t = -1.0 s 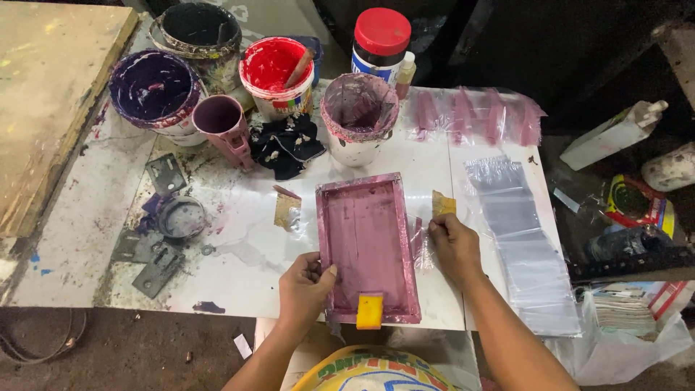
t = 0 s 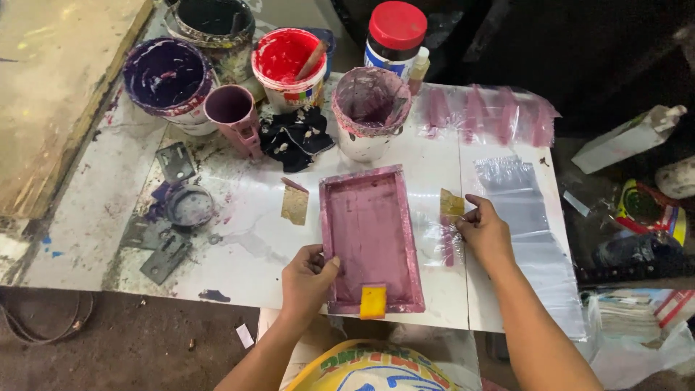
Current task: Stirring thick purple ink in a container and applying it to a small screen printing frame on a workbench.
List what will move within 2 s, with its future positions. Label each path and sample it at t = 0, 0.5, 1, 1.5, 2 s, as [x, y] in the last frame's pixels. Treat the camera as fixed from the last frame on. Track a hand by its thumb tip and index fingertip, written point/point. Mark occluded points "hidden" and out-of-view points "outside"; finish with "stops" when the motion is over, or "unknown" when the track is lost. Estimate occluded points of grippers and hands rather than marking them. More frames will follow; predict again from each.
pink screen printing frame with yellow squeegee: [370, 241] [363, 237] [363, 238] [370, 237] [350, 228]
left hand: [335, 258]/[329, 250] [329, 257]/[321, 249] [329, 256]/[322, 249] [337, 255]/[328, 247] [316, 249]/[307, 241]
right hand: [460, 223]/[467, 198] [466, 220]/[473, 195] [484, 214]/[490, 194] [420, 290]/[423, 272] [366, 288]/[361, 262]

